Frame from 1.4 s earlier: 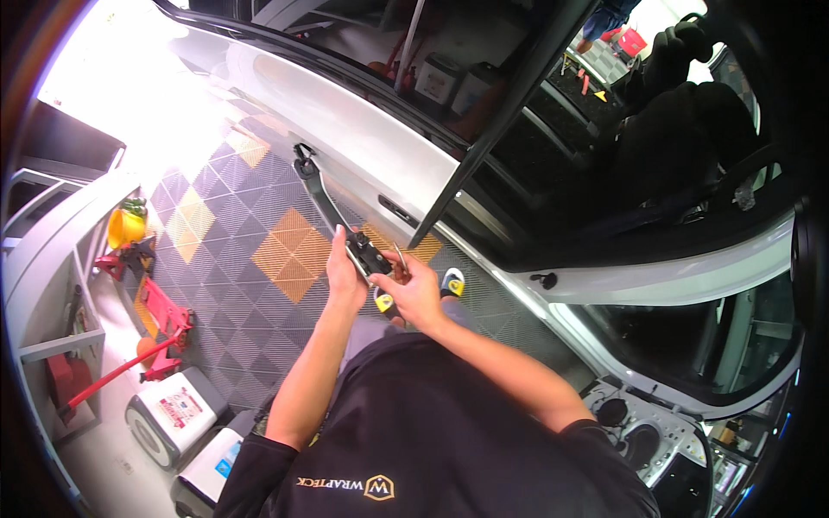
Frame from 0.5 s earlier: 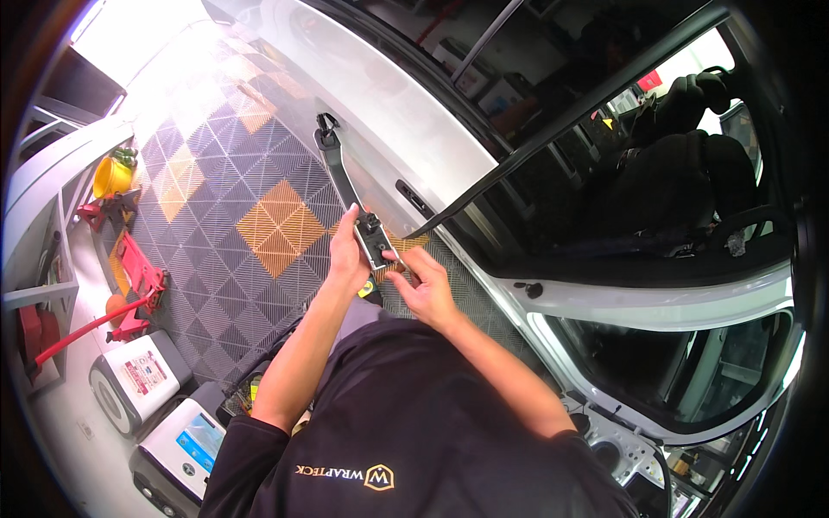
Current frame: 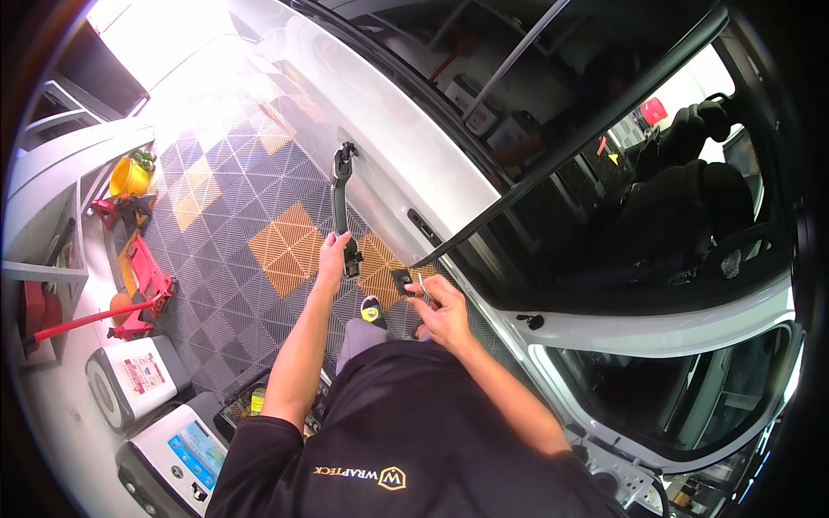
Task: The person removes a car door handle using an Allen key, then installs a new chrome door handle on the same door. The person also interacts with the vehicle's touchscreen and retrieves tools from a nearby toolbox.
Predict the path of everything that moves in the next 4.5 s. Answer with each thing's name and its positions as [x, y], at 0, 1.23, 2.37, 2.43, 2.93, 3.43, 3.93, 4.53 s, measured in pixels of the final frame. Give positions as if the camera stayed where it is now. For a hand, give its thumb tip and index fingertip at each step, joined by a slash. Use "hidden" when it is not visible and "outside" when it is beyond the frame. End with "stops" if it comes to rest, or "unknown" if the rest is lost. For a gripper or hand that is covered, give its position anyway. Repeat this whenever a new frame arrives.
chrome door handle with black backing: [341, 211] [335, 183] stops
small black plastic handle part: [402, 280] [391, 395] [306, 457] [303, 456] [301, 454] stops
Allen key: [424, 287] hidden [386, 412] [389, 407] [469, 357] [473, 366] [470, 378] [456, 371]
left hand: [350, 233]/[352, 235] [371, 383]/[381, 372] [295, 454]/[295, 446] [291, 451]/[290, 444] [289, 450]/[288, 442] [292, 447]/[291, 439] stops
right hand: [411, 301]/[409, 287] [412, 402]/[397, 397] [387, 424]/[383, 416] [391, 419]/[388, 411] [464, 366]/[465, 364] [470, 375]/[471, 373] [467, 385]/[468, 383] [455, 377]/[458, 381]

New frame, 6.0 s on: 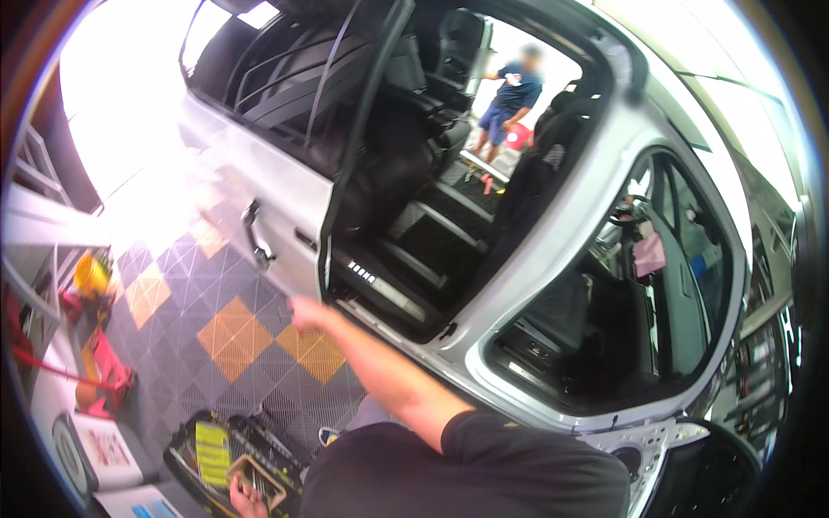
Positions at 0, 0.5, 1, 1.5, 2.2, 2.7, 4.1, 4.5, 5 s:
small black plastic handle part: hidden hidden [224, 470] [226, 515] hidden hidden hidden hidden hidden
Allen key: hidden hidden [387, 360] [363, 377] [396, 384] [412, 400] hidden hidden hidden
left hand: [231, 477]/[238, 475] [232, 465]/[236, 459] [199, 467]/[213, 454] [213, 514]/[215, 504] [255, 471]/[257, 473] [251, 475]/[248, 475] [300, 346]/[312, 339] [278, 300]/[285, 310] [171, 245]/[181, 256]
right hand: [294, 323]/[293, 314] [450, 439]/[455, 441] [388, 369]/[382, 371] [365, 384]/[362, 388] [398, 386]/[396, 387] [409, 395]/[407, 398] [384, 374]/[386, 376] [309, 336]/[308, 337] [239, 283]/[243, 287]

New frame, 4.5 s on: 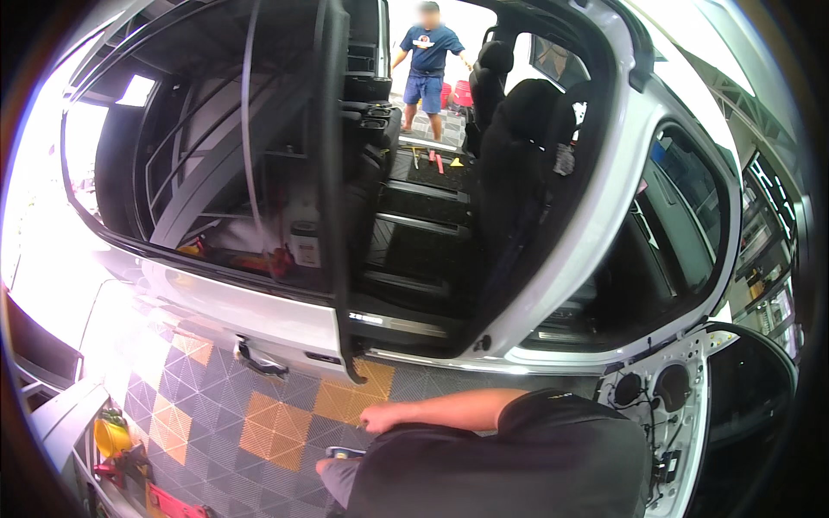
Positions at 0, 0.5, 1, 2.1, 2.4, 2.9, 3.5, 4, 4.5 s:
Allen key: hidden hidden hidden hidden [106, 262] [119, 191] [160, 162] hidden hidden
left hand: [343, 446]/[350, 443] [187, 428]/[203, 429] [93, 374]/[103, 377] unknown
right hand: [368, 430]/[365, 428] [264, 406]/[270, 405] [193, 377]/[198, 382] [113, 304]/[114, 309] [104, 263]/[106, 267] [118, 190]/[118, 195] [158, 163]/[157, 164] [204, 105]/[202, 107] [249, 91]/[248, 92]

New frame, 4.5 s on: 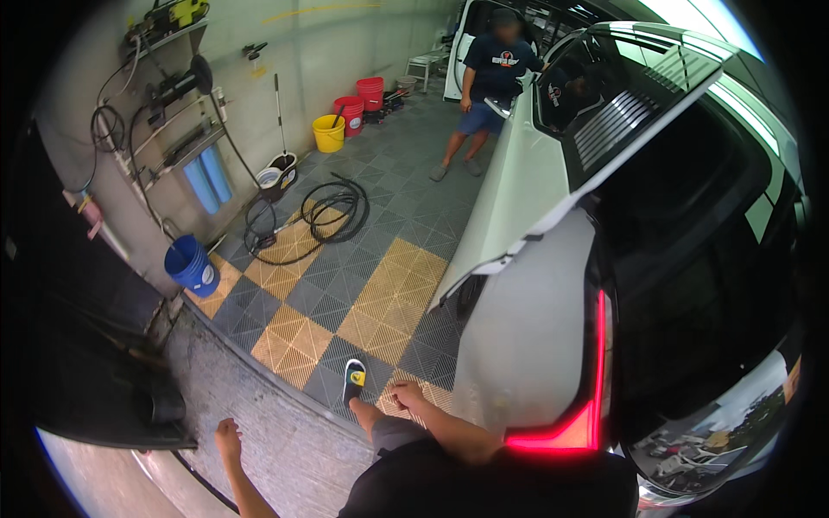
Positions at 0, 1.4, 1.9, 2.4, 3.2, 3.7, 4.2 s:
left hand: [234, 428]/[236, 423] [390, 139]/[389, 142] [466, 106]/[469, 108] [495, 111]/[504, 113] stops
right hand: [388, 385]/[389, 391] [415, 226]/[415, 230] [466, 161]/[463, 164] [423, 166]/[419, 168] [445, 160]/[441, 162] stops

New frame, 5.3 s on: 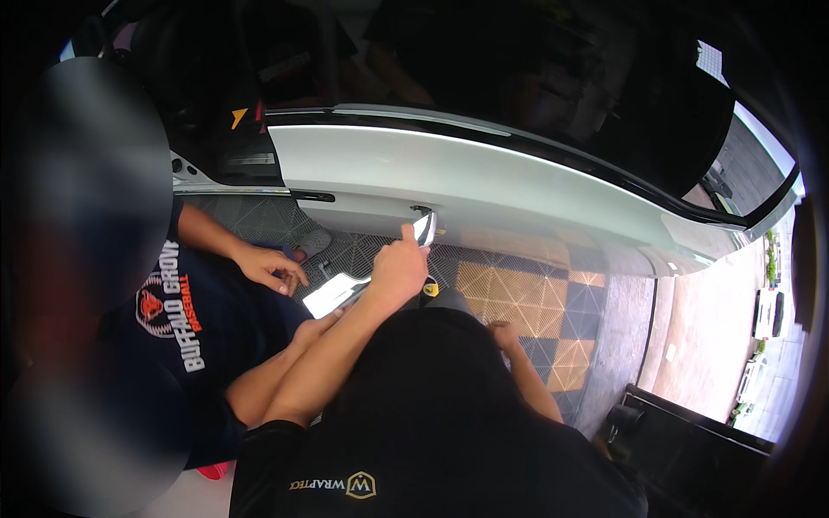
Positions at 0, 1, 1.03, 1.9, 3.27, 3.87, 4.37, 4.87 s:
Allen key: hidden [496, 360] [497, 362] [507, 381] [490, 292] hidden hidden hidden
chrome door handle: [370, 278] [392, 291] [392, 292] [387, 282] [394, 256] [418, 230] hidden hidden
left hand: [427, 251]/[407, 237] [426, 272]/[419, 266] [428, 271]/[421, 266] [420, 298]/[401, 266] [430, 223]/[427, 217] [446, 242]/[428, 241] [692, 306]/[689, 304] [680, 249]/[674, 245]
right hand: [487, 328]/[486, 332] [494, 347]/[493, 353] [496, 353]/[495, 358] [505, 371]/[503, 374] [472, 294]/[465, 285] [618, 355]/[613, 354] [639, 399]/[637, 397] [677, 324]/[675, 324]

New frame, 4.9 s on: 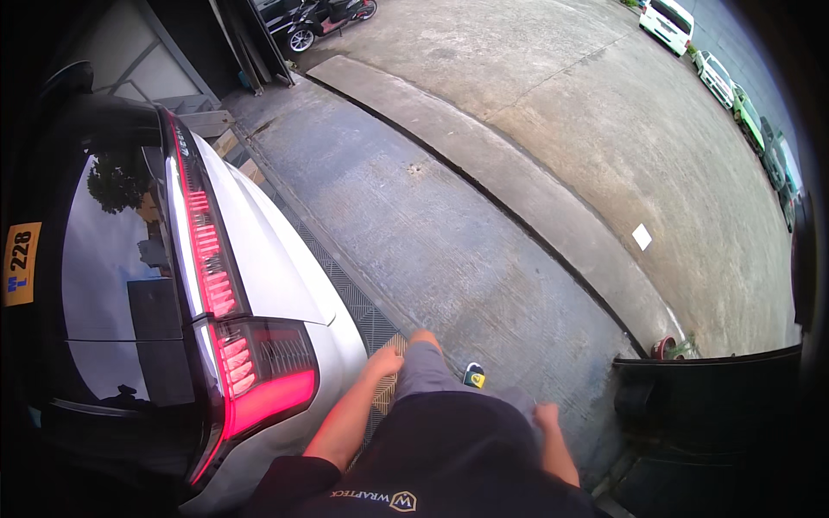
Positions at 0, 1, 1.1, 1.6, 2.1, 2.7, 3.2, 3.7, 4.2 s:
left hand: [405, 356]/[400, 350] [288, 197]/[288, 201] [275, 181]/[278, 182] [216, 123]/[218, 126] [170, 160]/[172, 163] [152, 188]/[154, 186] [112, 242]/[115, 244] [113, 258]/[115, 257] [90, 291]/[94, 295]
right hand: [536, 400]/[533, 402] [388, 118]/[389, 119] [339, 84]/[339, 83] [264, 86]/[267, 88] [215, 102]/[216, 102] [147, 162]/[148, 163] [114, 211]/[115, 211] [77, 272]/[79, 273] [82, 276]/[84, 277]

